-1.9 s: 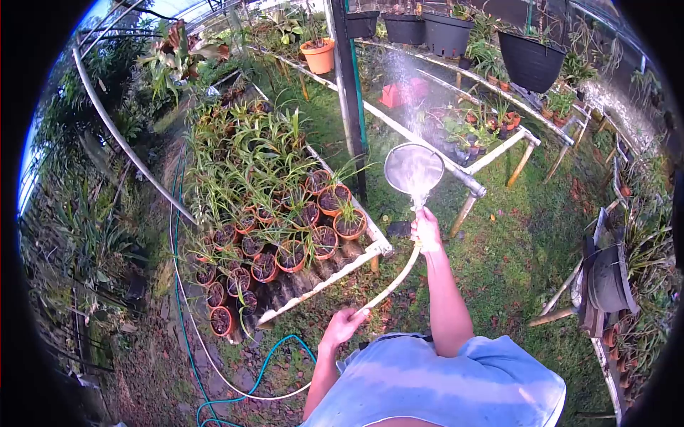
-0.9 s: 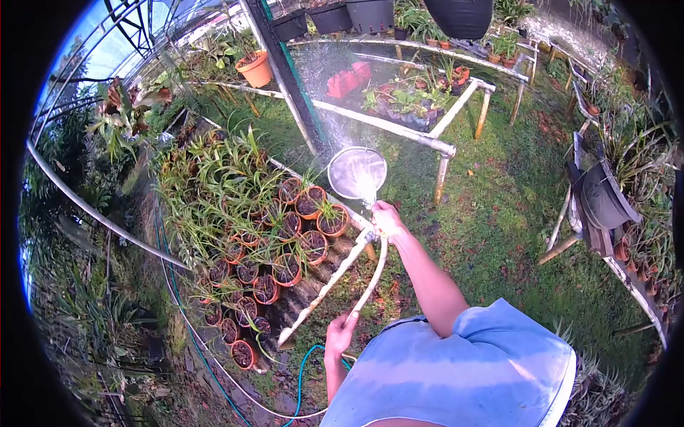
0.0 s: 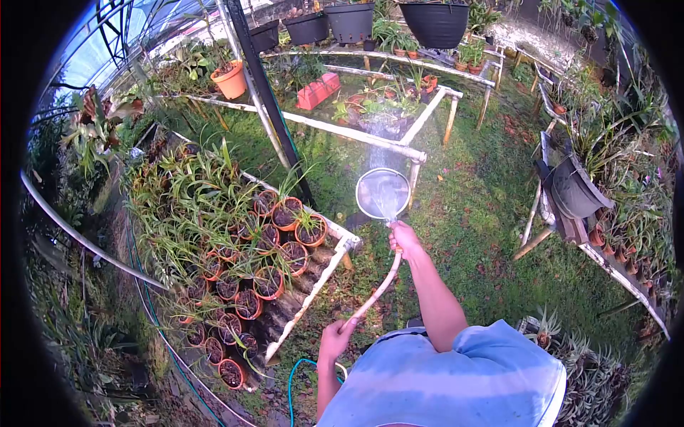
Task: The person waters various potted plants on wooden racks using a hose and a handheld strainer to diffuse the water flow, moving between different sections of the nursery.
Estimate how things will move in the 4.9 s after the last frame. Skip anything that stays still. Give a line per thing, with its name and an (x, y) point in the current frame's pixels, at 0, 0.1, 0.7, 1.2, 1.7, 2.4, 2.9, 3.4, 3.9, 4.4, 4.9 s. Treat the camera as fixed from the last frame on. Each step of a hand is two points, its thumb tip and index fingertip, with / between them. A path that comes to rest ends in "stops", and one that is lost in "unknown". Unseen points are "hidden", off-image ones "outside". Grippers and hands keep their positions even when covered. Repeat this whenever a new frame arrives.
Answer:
round metal mesh strainer: (383, 194) (395, 190) (392, 214) (412, 210) (393, 206) (391, 182) (360, 178) (331, 207) (405, 223) (404, 205) (444, 205)
cream garden hose: (383, 286) (381, 285) (381, 306) (381, 300) (401, 298) (414, 279) (381, 282) (351, 308) (375, 320) (393, 315) (433, 303)
left hand: (354, 321)/(351, 334) (351, 322)/(347, 334) (345, 337)/(339, 348) (351, 337)/(347, 349) (378, 335)/(371, 349) (399, 318)/(392, 334) (372, 327)/(368, 344) (328, 349)/(329, 358) (341, 349)/(332, 361) (359, 348)/(351, 360) (404, 331)/(393, 345)
right hand: (391, 224)/(389, 226) (395, 222)/(394, 223) (397, 243)/(396, 246) (409, 237)/(407, 239) (402, 234)/(401, 237) (406, 211)/(402, 216) (374, 205)/(370, 206) (352, 229)/(354, 235) (401, 255)/(400, 255) (411, 243)/(406, 245) (451, 239)/(444, 241)

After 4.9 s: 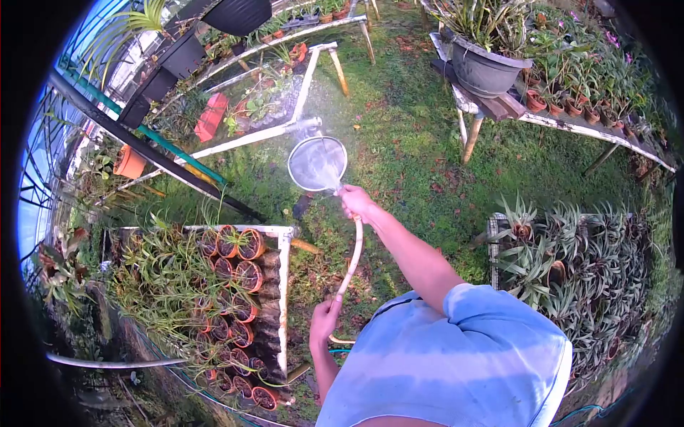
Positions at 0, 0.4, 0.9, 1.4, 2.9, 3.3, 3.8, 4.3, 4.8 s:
round metal mesh strainer: (317, 164) (352, 121) (338, 87) (320, 75) outside outside outside outside outside
cream garden hose: (355, 258) (371, 211) (365, 157) (345, 139) (355, 27) (282, 9) (240, 21) (247, 17) (231, 14)
left hand: (339, 298)/(339, 314) (356, 253)/(354, 275) (349, 194)/(349, 215) (331, 170)/(334, 189) (348, 43)/(349, 62) (263, 32)/(267, 58) (221, 47)/(226, 74) (233, 45)/(239, 66) (220, 41)/(224, 60)
right hand: (342, 190)/(338, 195) (363, 151)/(360, 155) (353, 109)/(350, 114) (334, 94)/(331, 99) outside outside outside outside outside

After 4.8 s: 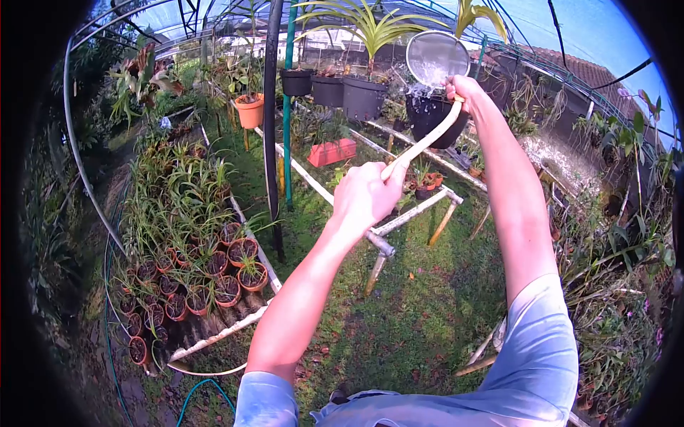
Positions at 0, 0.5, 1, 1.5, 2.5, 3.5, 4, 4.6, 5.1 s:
round metal mesh strainer: (438, 61) (454, 78) (432, 87) (442, 81) (440, 92) (434, 84) (379, 78) (364, 65) (369, 57)
cream garden hose: (430, 139) (433, 150) (393, 172) (383, 170) (392, 224) (374, 207) (326, 214) (319, 159) (346, 140)
left hand: (401, 170)/(387, 183) (403, 180)/(386, 196) (347, 205)/(333, 221) (313, 202)/(307, 217) (304, 271)/(299, 273) (291, 252)/(288, 258) (265, 256)/(264, 269) (274, 199)/(265, 219) (308, 170)/(298, 187)
right hand: (449, 82)/(445, 82) (457, 100)/(454, 98) (432, 113)/(427, 113) (441, 108)/(436, 107) (451, 131)/(442, 132) (439, 123)/(432, 122) (386, 116)/(378, 117) (363, 90)/(358, 91) (374, 80)/(369, 81)

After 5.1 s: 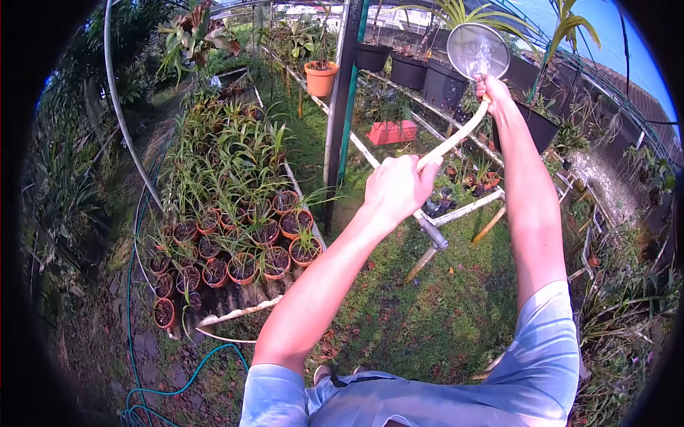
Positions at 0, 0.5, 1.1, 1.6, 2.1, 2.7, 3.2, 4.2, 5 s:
round metal mesh strainer: (479, 52) (469, 51) (465, 54) (460, 51) (463, 45) (459, 50) (452, 52) (432, 37) (398, 46)
cream garden hose: (458, 136) (460, 119) (459, 117) (456, 118) (458, 115) (448, 116) (437, 117) (432, 111) (400, 116)
left hand: (436, 165)/(414, 178) (434, 135)/(422, 145) (429, 131)/(418, 143) (433, 131)/(417, 148) (437, 133)/(420, 148) (428, 134)/(408, 150) (416, 136)/(397, 152) (412, 135)/(392, 151) (376, 138)/(357, 157)
right hand: (481, 76)/(475, 76) (477, 71)/(471, 70) (474, 74)/(469, 74) (468, 73)/(464, 72) (470, 67)/(466, 68) (463, 70)/(459, 71) (454, 72)/(451, 73) (442, 60)/(435, 62) (408, 67)/(402, 70)

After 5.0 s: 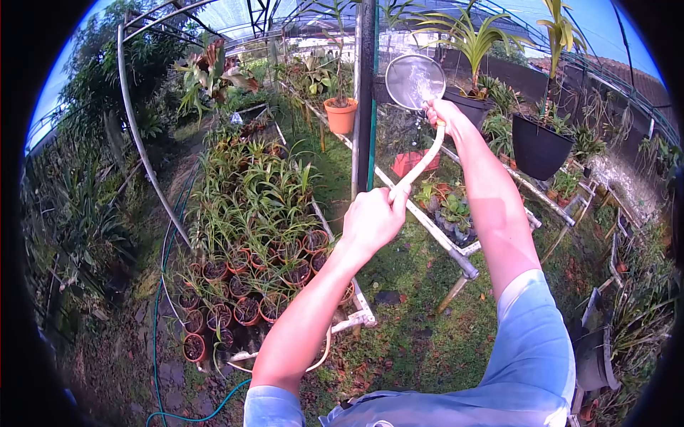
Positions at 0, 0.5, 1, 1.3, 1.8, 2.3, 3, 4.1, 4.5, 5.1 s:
round metal mesh strainer: (416, 82) (417, 96) (427, 87) (433, 81) (427, 88) (473, 102) (480, 222) (550, 281) (542, 272) (553, 250)
cream garden hose: (426, 159) (434, 150) (439, 145) (445, 145) (444, 155) (464, 159) (421, 308) (515, 355) (520, 342) (528, 303)
left hand: (406, 189)/(388, 208) (421, 172)/(404, 189) (425, 164)/(408, 185) (425, 166)/(409, 187) (418, 177)/(402, 194) (428, 183)/(415, 196) (385, 323)/(371, 332) (493, 372)/(479, 378) (504, 359)/(490, 368) (517, 315)/(506, 324)
right hand: (428, 104)/(423, 107) (429, 109)/(426, 111) (439, 101)/(435, 104) (447, 99)/(441, 101) (445, 104)/(439, 108) (484, 118)/(478, 119) (471, 253)/(466, 251) (542, 310)/(537, 308) (538, 296)/(532, 296) (545, 270)/(542, 268)

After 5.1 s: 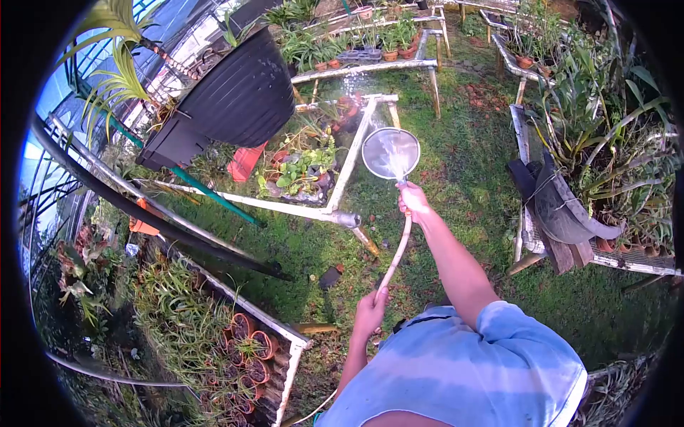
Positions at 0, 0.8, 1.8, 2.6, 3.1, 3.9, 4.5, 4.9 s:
round metal mesh strainer: (391, 154) (402, 102) (366, 68) (365, 45) (370, 32) (350, 49) (369, 47) (380, 43)
cream garden hose: (399, 253) (420, 181) (387, 162) (376, 101) (376, 81) (389, 91) (394, 89) (401, 79)
left hand: (385, 290)/(385, 302) (414, 211)/(415, 229) (372, 231)/(370, 243) (406, 126)/(415, 135) (388, 114)/(396, 126) (402, 109)/(405, 118) (400, 105)/(404, 115) (403, 92)/(408, 102)
right hand: (399, 186)/(395, 186) (412, 127)/(408, 128) (381, 82)/(379, 84) (376, 52)/(374, 52) (379, 39)/(380, 39) (364, 60)/(363, 63) (379, 59)/(377, 62) (389, 56)/(387, 59)

